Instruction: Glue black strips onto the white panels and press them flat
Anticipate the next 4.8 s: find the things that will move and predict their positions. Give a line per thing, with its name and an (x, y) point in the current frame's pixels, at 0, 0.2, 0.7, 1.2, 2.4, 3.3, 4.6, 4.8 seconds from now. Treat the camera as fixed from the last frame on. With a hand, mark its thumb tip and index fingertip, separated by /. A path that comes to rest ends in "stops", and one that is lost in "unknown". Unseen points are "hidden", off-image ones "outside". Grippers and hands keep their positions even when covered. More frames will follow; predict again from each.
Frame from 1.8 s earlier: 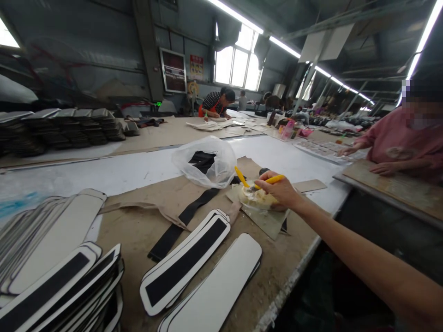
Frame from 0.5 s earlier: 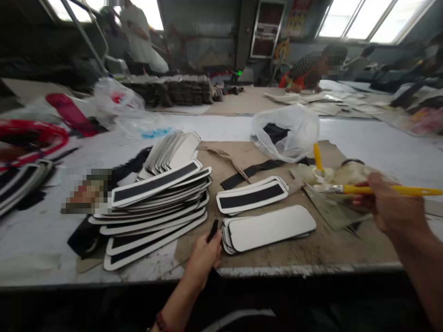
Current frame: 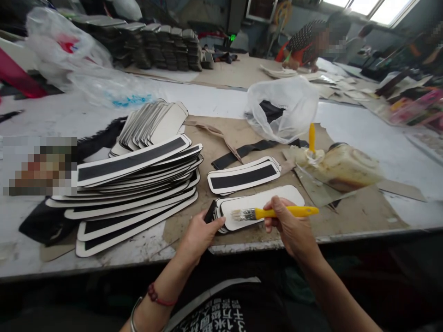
yellow-handled glue brush: (275, 213) (273, 211) (281, 210) (318, 199) (272, 230) (289, 236) (238, 199) (238, 199)
bunch of black strips: (210, 214) (210, 213) (210, 213) (209, 214) (233, 253) (258, 245) (210, 209) (210, 207)
left hand: (229, 216)/(223, 216) (228, 216)/(223, 215) (227, 214)/(221, 213) (226, 213)/(217, 213) (246, 250)/(250, 255) (269, 244)/(272, 256) (223, 209)/(218, 213) (227, 208)/(218, 216)
right hand: (274, 199)/(267, 208) (268, 200)/(264, 208) (274, 200)/(271, 210) (309, 192)/(308, 201) (242, 230)/(248, 242) (272, 224)/(266, 230) (235, 207)/(240, 209) (233, 208)/(239, 209)

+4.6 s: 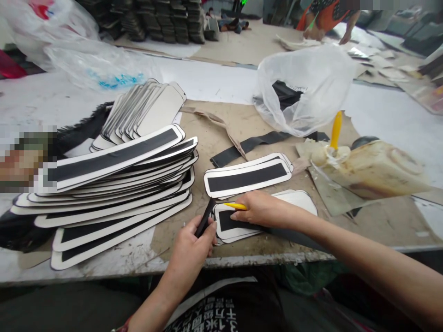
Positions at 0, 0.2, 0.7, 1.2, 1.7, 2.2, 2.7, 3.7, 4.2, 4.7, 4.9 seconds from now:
yellow-handled glue brush: (239, 207) (238, 206) (314, 203) (296, 193) (290, 191) (296, 185) (323, 202) (290, 206) (324, 188) (275, 227) (282, 228)
bunch of black strips: (205, 219) (205, 217) (200, 219) (198, 220) (197, 220) (198, 221) (192, 223) (95, 235) (164, 227) (204, 223) (207, 219)
white rounded panel: (267, 216) (267, 216) (267, 216) (267, 216) (267, 216) (267, 216) (258, 222) (210, 202) (116, 154) stops
black strip: (271, 230) (262, 230) (254, 217) (244, 215) (241, 217) (240, 217) (255, 216) (213, 199) (116, 154) stops
left hand: (220, 221)/(214, 223) (224, 220)/(214, 226) (218, 224)/(207, 227) (219, 226)/(206, 223) (217, 227)/(205, 226) (219, 227)/(205, 224) (212, 230)/(205, 223) (118, 209)/(124, 217) unknown
right hand: (234, 217)/(240, 219) (233, 218)/(239, 218) (298, 209)/(307, 215) (291, 198)/(297, 200) (288, 197)/(293, 198) (294, 191)/(301, 191) (301, 203)/(316, 213) (270, 179)/(276, 198) (334, 159)/(295, 178) (279, 215)/(268, 217) (275, 215)/(269, 218)

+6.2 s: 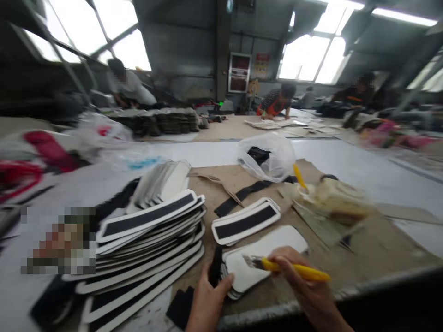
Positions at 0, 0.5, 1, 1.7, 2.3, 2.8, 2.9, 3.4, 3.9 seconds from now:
yellow-handled glue brush: (285, 267) (285, 269) (285, 270) (259, 260) (243, 254) (241, 253) (240, 254) (255, 250) (272, 234)
bunch of black strips: (215, 267) (230, 274) (250, 282) (224, 307) (213, 273) (216, 263) (221, 262) (219, 259) (198, 270)
black strip: hidden hidden hidden hidden (267, 271) (269, 270) (270, 270) (262, 267) (247, 261)
left hand: (228, 269)/(218, 262) (203, 253)/(217, 247) (260, 296)/(262, 304) (247, 317)/(240, 324) (226, 270)/(227, 275) (232, 267)/(229, 271) (235, 267)/(230, 271) (233, 271)/(225, 275) (219, 278)/(208, 287)

